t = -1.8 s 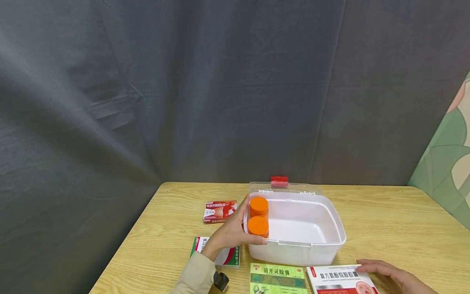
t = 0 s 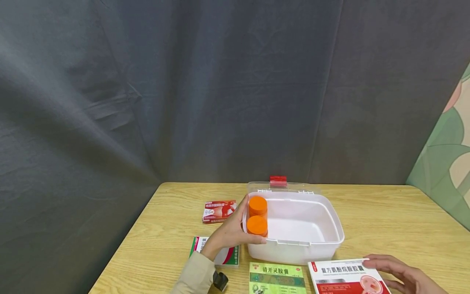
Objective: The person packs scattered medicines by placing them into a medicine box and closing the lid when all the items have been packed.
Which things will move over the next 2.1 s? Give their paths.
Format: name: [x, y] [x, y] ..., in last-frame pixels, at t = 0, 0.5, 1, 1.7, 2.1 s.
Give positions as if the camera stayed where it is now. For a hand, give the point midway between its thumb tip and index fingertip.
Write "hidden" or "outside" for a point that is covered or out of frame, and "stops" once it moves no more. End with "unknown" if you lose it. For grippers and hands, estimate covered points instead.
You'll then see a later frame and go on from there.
large white and red medicine carton: [348, 279] [352, 277] [354, 273] [358, 267] [351, 254]

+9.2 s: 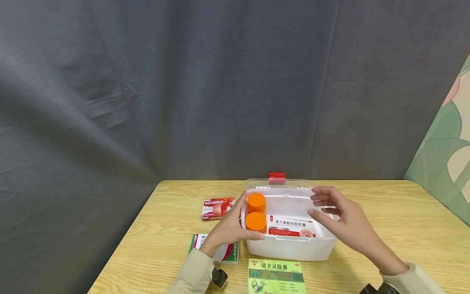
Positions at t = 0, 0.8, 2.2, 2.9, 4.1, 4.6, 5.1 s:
right hand: [315, 202] [322, 230] [312, 264] [306, 275] [298, 282] stops

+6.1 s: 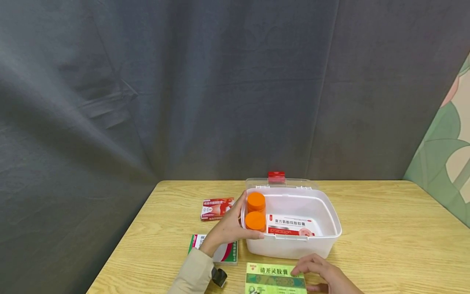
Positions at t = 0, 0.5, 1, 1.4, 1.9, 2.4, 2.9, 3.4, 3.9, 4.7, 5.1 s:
yellow-green medicine carton: [276, 283] [276, 283] [278, 282] [282, 276] [298, 259] [304, 249] [306, 236] [303, 221] [300, 214] [299, 210] [298, 211]
right hand: [302, 286] [303, 284] [307, 284] [313, 278] [330, 262] [338, 258] [338, 245] [333, 230] [329, 221] [324, 215] [323, 216]

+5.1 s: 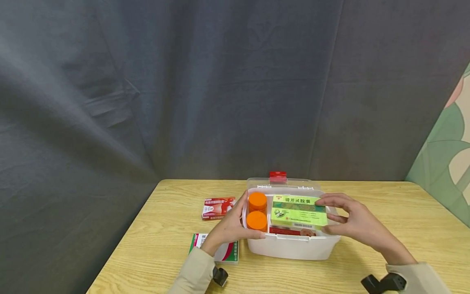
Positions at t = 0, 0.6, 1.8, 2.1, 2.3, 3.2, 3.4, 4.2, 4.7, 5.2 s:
yellow-green medicine carton: [299, 212] [295, 213] [293, 217] [294, 219] [293, 220] stops
right hand: [324, 217] [319, 217] [313, 222] [313, 222] [314, 223] [319, 227] [319, 226] [318, 229] [308, 221] [325, 196]

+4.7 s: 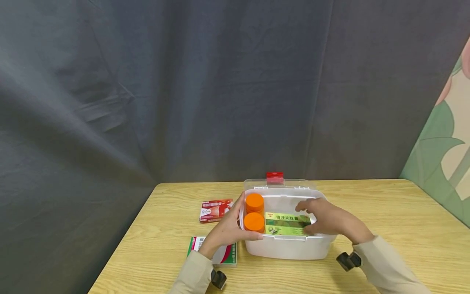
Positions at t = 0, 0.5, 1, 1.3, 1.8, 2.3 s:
right hand: [305, 222] [321, 196] [326, 206] [324, 211] [324, 212] unknown

